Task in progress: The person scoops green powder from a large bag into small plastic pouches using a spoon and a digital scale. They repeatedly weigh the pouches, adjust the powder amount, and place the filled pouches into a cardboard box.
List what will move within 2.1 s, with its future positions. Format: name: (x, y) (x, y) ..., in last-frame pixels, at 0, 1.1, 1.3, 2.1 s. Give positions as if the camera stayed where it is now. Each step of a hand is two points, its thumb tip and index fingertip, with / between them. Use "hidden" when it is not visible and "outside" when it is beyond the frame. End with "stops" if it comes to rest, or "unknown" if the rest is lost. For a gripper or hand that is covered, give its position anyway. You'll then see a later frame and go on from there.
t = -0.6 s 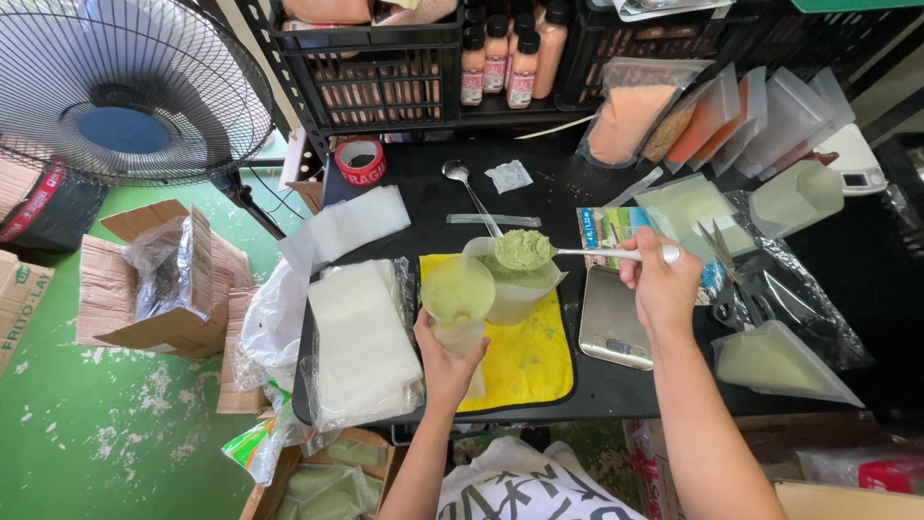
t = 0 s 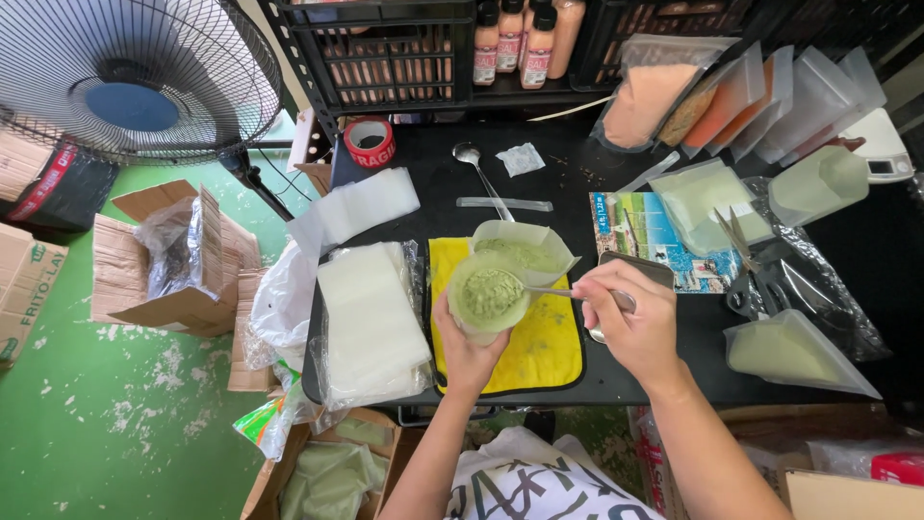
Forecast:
metal spoon with white handle: (546, 290) (541, 320) (534, 322) (556, 264)
small plastic pouch with funnel: (487, 296) (489, 307) (488, 308) (450, 305)
left hand: (512, 324)/(452, 283) (505, 332)/(444, 294) (507, 333)/(444, 294) (482, 328)/(420, 299)
right hand: (578, 274)/(569, 300) (565, 353)/(560, 351) (565, 353)/(559, 351) (578, 254)/(570, 271)

